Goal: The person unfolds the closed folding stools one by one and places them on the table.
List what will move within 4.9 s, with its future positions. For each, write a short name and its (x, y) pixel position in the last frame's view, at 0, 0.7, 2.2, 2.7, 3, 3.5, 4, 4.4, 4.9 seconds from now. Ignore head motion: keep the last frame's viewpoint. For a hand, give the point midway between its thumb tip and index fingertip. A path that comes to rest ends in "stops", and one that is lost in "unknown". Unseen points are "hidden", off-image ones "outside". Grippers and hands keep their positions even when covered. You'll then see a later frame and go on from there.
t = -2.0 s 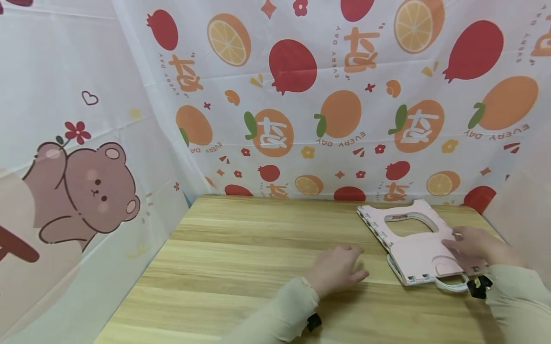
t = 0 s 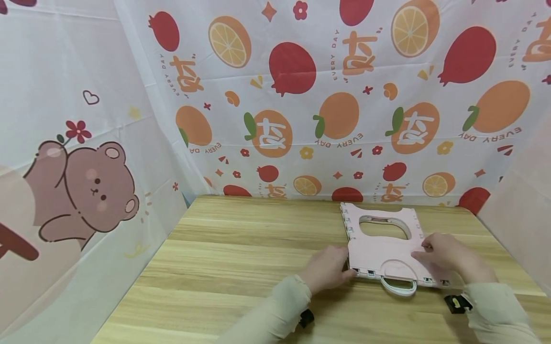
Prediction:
pink folding stool: (389, 247) (368, 251) (340, 264) (326, 264) (321, 265) (321, 264) (317, 265) (313, 266) (313, 266)
left hand: (337, 271) (308, 260) (275, 237) (273, 235) (272, 240) (272, 243) (265, 247) (258, 250) (252, 262)
right hand: (406, 256) (388, 270) (338, 308) (319, 309) (313, 310) (311, 299) (305, 296) (307, 299) (315, 305)

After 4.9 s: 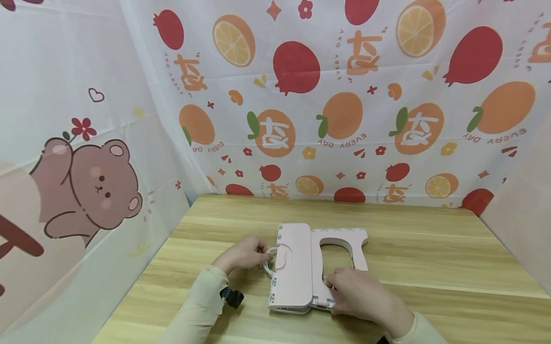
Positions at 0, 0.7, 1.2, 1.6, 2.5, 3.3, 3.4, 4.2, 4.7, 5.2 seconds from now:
pink folding stool: (315, 266) (314, 259) (307, 246) (303, 237) (310, 229) (318, 228) stops
left hand: (254, 261) (254, 248) (252, 225) (253, 210) (275, 207) (294, 228) (294, 231) (306, 256) stops
right hand: (317, 305) (314, 300) (306, 286) (301, 276) (299, 263) (304, 256) (304, 256) (304, 270) (304, 270) (305, 287)

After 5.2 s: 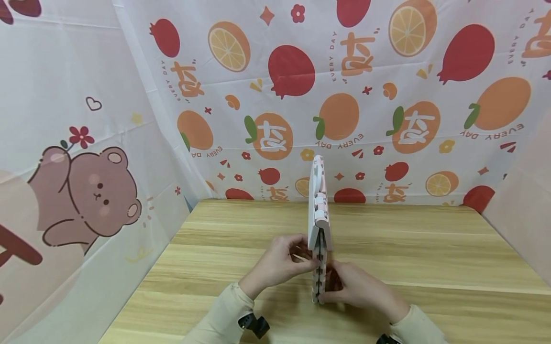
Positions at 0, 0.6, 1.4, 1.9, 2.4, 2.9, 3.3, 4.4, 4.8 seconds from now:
pink folding stool: (320, 229) (320, 230) (321, 230) (325, 230) (328, 230) stops
left hand: (305, 258) (305, 259) (304, 258) (300, 259) stops
right hand: (305, 290) (304, 295) (310, 294) (324, 296) (332, 295) (339, 294) (339, 293) (327, 269) (330, 268)

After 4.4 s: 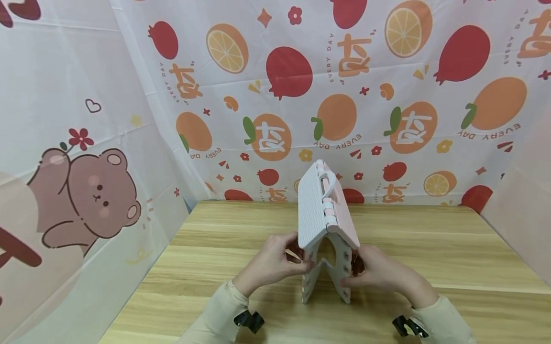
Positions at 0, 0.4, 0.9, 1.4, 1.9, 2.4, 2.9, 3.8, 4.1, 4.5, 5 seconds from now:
left hand: (299, 256) (296, 258) (294, 260) (290, 259) (287, 260) (285, 262) (286, 264) (274, 214) (288, 195) (302, 203) (303, 204)
right hand: (325, 268) (328, 267) (331, 268) (334, 271) (337, 272) (340, 273) (340, 275) (366, 232) (347, 204) (332, 210) (331, 211)

